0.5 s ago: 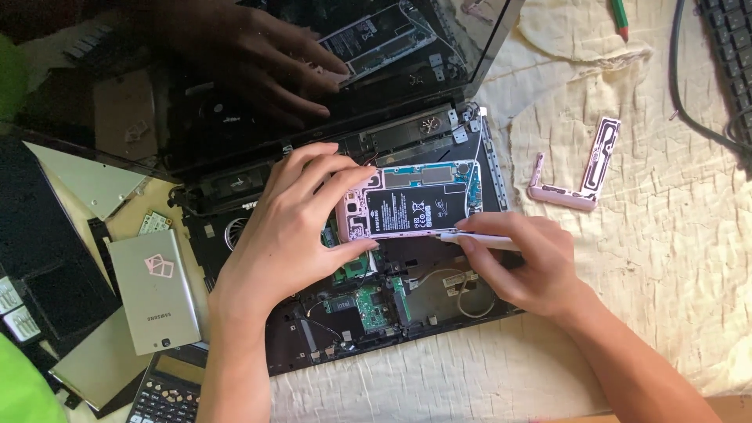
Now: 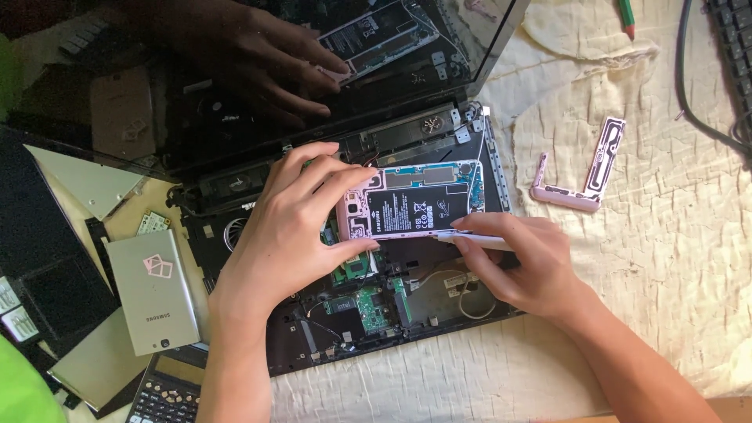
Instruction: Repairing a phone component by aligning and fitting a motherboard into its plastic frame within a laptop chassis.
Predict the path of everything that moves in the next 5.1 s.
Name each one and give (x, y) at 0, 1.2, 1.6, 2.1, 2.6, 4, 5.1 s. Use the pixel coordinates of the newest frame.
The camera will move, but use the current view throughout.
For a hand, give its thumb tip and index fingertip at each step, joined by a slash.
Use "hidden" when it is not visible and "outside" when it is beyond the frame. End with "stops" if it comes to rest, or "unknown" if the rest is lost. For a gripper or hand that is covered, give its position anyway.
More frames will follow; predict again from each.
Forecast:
pink plastic phone frame with camera cutout: (357, 211) (361, 204) (359, 203) (355, 198) (251, 186) (289, 183) (298, 189)
white precision screwdriver: (477, 240) (507, 229) stops
left hand: (373, 251)/(368, 172) (383, 242)/(369, 160) (382, 241)/(363, 158) (375, 242)/(345, 148) (200, 188)/(250, 122) (281, 192)/(298, 135) (263, 209)/(321, 158)
right hand: (462, 239)/(462, 228) (492, 218)/(490, 218) (487, 218)/(487, 218) (483, 218)/(485, 214) (482, 218)/(485, 213) (482, 219)/(485, 213) (481, 223)/(480, 216)

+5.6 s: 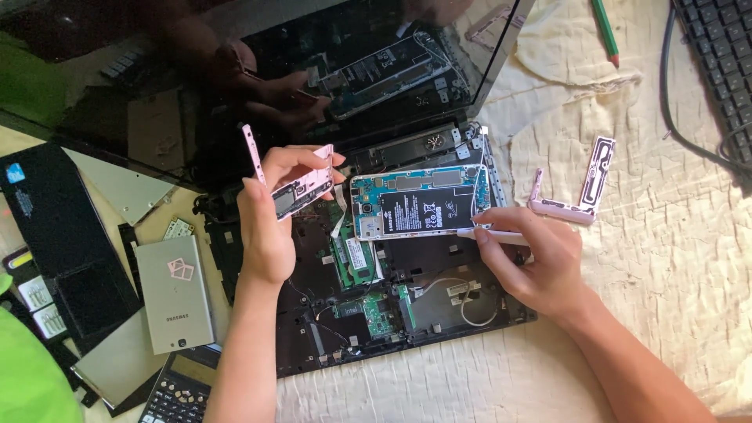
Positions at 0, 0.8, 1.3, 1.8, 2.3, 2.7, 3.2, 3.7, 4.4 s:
pink plastic phone frame with camera cutout: (298, 192) (303, 182) (329, 174) (332, 185) (342, 211) (374, 219) (375, 217) (373, 214) (371, 211)
left hand: (253, 183)/(326, 168) (269, 191)/(323, 165) (339, 206)/(325, 135) (340, 210)/(342, 150) (388, 237)/(367, 178) (419, 246)/(399, 184) (416, 243)/(404, 177) (419, 252)/(392, 169) (392, 247)/(382, 177)

